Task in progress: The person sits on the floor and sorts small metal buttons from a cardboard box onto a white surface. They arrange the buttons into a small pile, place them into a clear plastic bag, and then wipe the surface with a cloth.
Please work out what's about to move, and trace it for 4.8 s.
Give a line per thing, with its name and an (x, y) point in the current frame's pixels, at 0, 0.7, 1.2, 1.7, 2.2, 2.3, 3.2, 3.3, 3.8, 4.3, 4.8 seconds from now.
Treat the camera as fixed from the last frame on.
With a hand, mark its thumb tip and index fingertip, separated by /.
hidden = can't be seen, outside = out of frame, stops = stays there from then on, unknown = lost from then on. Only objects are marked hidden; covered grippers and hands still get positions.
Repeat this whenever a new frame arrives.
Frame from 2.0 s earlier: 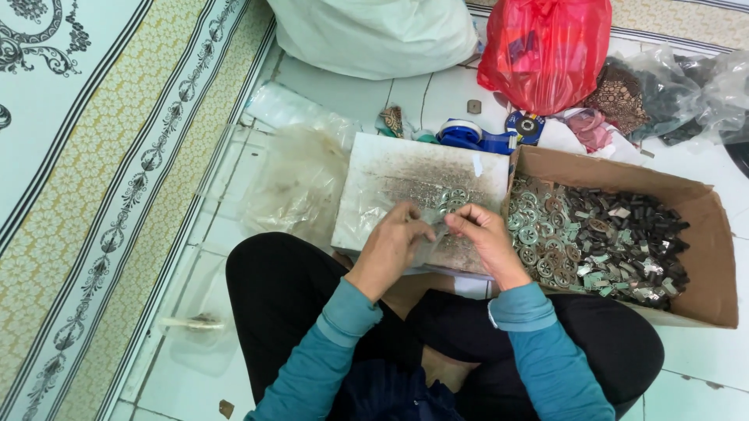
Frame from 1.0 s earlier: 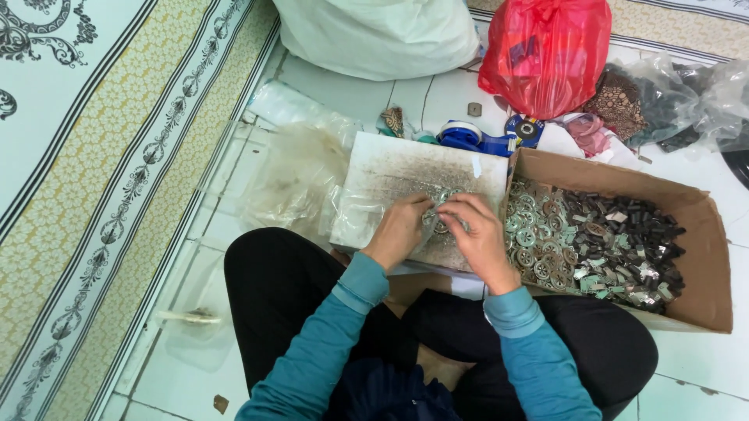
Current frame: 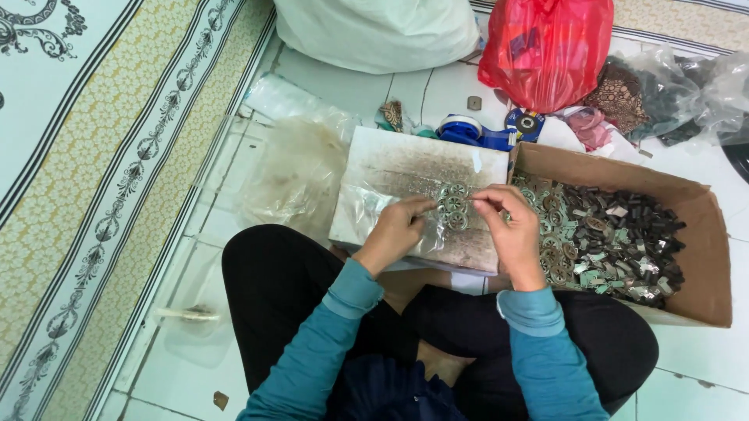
small clear plastic bag: (386, 216) (378, 165) (417, 222) (424, 211) (391, 154) (392, 158) (426, 188) (384, 169) (414, 207) (419, 192) (427, 189)
round metal button: hidden hidden hidden hidden hidden hidden hidden hidden (449, 212) (462, 188) hidden
left hand: (421, 219)/(436, 203) (355, 151)/(378, 115) (424, 213)/(442, 194) (419, 195)/(433, 173) (373, 155)/(388, 113) (373, 152)/(388, 107) (407, 183)/(426, 153) (370, 171)/(390, 131) (414, 197)/(432, 181) (425, 189)/(447, 167) (417, 184)/(434, 161)
right hand: (473, 202)/(474, 194) (454, 220)/(467, 207) (474, 210)/(479, 204) (473, 192)/(472, 180) (452, 208)/(460, 192) (458, 201)/(462, 195) (438, 176)/(446, 151) (453, 164)/(457, 149) (438, 223)/(443, 203) (465, 184)/(482, 166) (431, 189)/(442, 164)

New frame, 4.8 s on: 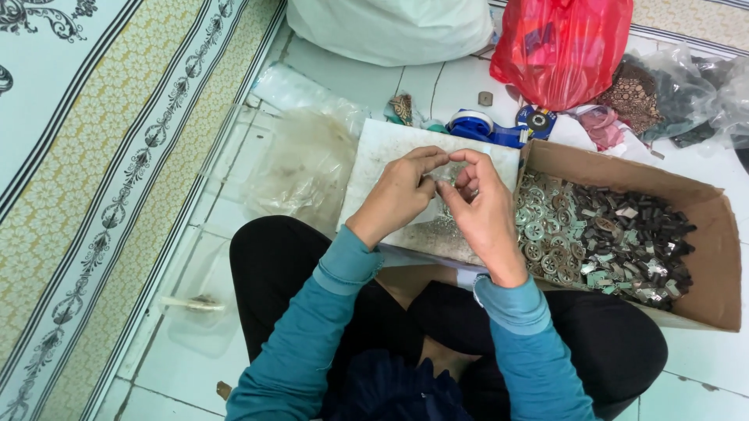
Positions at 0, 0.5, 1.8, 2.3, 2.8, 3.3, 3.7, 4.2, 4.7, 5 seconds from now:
small clear plastic bag: (438, 185) (423, 195) (455, 175) (448, 173) (436, 184) (429, 185) (385, 125) (420, 182) (428, 171) (370, 127)
round metal button: hidden hidden hidden hidden (459, 213) (465, 183) hidden hidden hidden hidden
left hand: (427, 179)/(445, 156) (431, 184)/(448, 159) (441, 172)/(462, 148) (435, 156)/(454, 137) (426, 173)/(448, 154) (446, 176)/(463, 160) (365, 129)/(390, 95) (422, 187)/(438, 167) (422, 170)/(437, 144) (363, 127)/(382, 88)
right hand: (441, 184)/(454, 159) (441, 183)/(463, 136) (514, 174)/(518, 164) (495, 169)/(497, 155) (455, 217)/(469, 207) (477, 185)/(484, 170) (458, 205)/(464, 194) (465, 210)/(473, 206) (470, 177)/(471, 168) (467, 209)/(479, 203)

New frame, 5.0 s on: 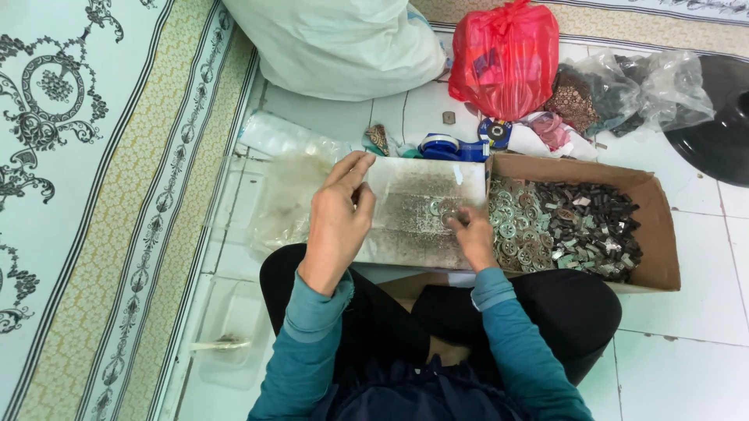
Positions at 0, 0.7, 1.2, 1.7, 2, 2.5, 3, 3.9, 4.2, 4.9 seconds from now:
small clear plastic bag: (365, 187) (396, 205) (389, 194) (425, 217) (418, 210) (409, 205) (434, 202) (437, 182) (439, 193) (439, 158)
round metal button: (459, 216) (450, 202) hidden hidden hidden hidden hidden hidden hidden hidden
round metal button: hidden hidden (451, 207) (464, 215) (455, 203) hidden hidden hidden hidden hidden
round metal button: hidden hidden (433, 208) (436, 207) (437, 207) (440, 207) (466, 204) hidden hidden hidden
left hand: (361, 188)/(370, 157) (419, 209)/(426, 190) (384, 197)/(393, 169) (425, 219)/(433, 197) (431, 211)/(437, 188) (400, 200)/(408, 174) (426, 199)/(433, 178) (416, 183)/(417, 146) (364, 191)/(366, 165) (333, 218)/(335, 203)
right hand: (448, 219)/(457, 212) (457, 208)/(462, 201) (445, 212)/(452, 198) (458, 213)/(461, 210) (461, 205)/(465, 198) (437, 209)/(445, 196) (460, 206)/(463, 200) (421, 194)/(414, 189) (433, 194)/(434, 190) (455, 154)/(459, 147)

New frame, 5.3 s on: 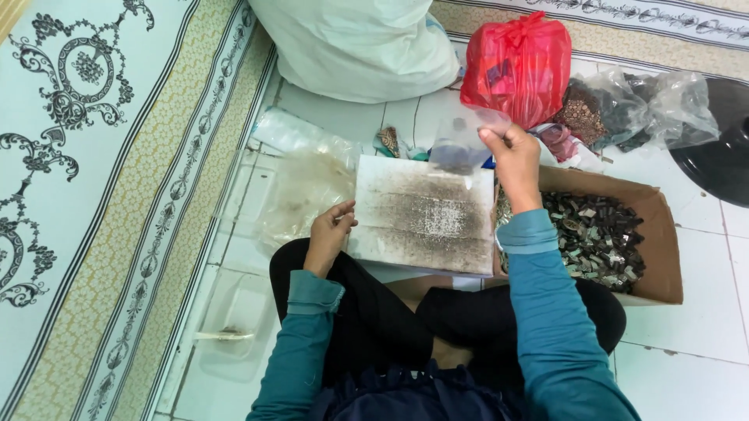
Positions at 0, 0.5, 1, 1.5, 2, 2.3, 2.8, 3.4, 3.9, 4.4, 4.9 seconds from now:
small clear plastic bag: (465, 143) (424, 218) (432, 216) (437, 175) (428, 227) (431, 233) (426, 227) (427, 220) (428, 222) (426, 220) (429, 230)
left hand: (352, 215)/(352, 201) (394, 213)/(398, 201) (420, 222)/(423, 218) (383, 213)/(387, 198) (424, 217)/(430, 210) (432, 232)/(433, 230) (409, 254)/(404, 231) (429, 258)/(430, 232) (425, 256)/(430, 234) (426, 252)/(425, 244) (426, 247)/(424, 245)
right hand: (481, 132)/(480, 130) (447, 257)/(441, 251) (456, 249)/(452, 246) (457, 177)/(455, 173) (442, 265)/(436, 262) (453, 273)/(446, 269) (439, 224)/(437, 222) (433, 220)/(448, 201) (450, 229)/(456, 212) (439, 251)/(435, 241) (448, 246)/(445, 236)

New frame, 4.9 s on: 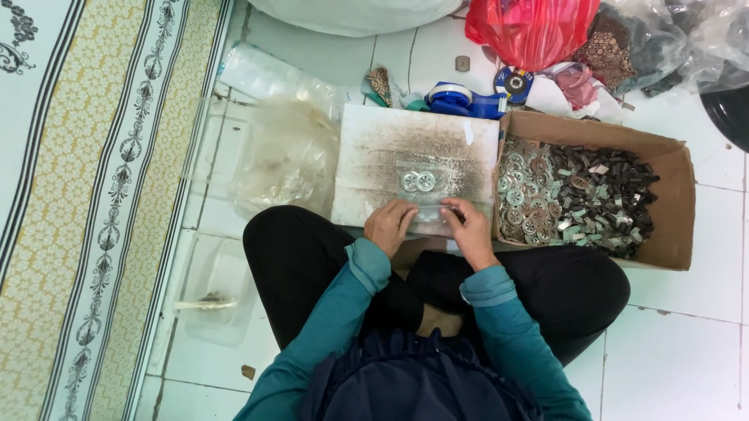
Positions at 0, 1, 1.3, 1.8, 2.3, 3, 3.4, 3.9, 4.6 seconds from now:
left hand: (418, 211)/(416, 209) (421, 211)/(423, 205) (418, 209)/(417, 202) (415, 202)/(412, 201) (403, 197)/(406, 196) (406, 200)/(404, 197) (404, 195)/(406, 190) (406, 199)/(423, 196) (406, 193)/(423, 193)
right hand: (442, 211)/(440, 200) (428, 212)/(431, 202) (432, 214)/(432, 206) (439, 206)/(442, 204) (438, 206)/(444, 200) (441, 205)/(443, 201) (443, 197)/(451, 200) (444, 197)/(454, 199) (499, 88)/(496, 87)

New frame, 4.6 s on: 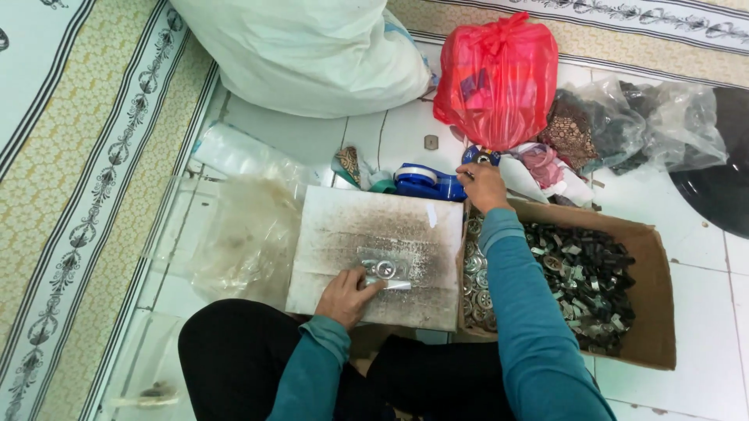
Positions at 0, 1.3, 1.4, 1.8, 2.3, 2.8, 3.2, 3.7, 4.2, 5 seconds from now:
small clear plastic bag: (385, 272) (387, 270) (387, 270) (386, 270) (383, 270) (383, 275) (380, 276) (381, 277) (385, 274) (374, 290)
left hand: (365, 283)/(382, 283) (366, 281)/(380, 281) (366, 280)/(378, 282) (364, 281)/(381, 281) (363, 281)/(380, 281) (364, 285)/(376, 287) (366, 288)/(377, 289) (367, 290)/(376, 289) (372, 297)/(374, 294) (362, 284)/(362, 283)
right hand: (460, 175)/(459, 173) (476, 175)/(480, 162) (478, 177)/(481, 163) (478, 180)/(482, 168) (480, 170)/(487, 161) (427, 244)/(426, 224) (397, 296)/(388, 277) (394, 289)/(384, 269) (402, 286)/(414, 262) (376, 304)/(381, 296)

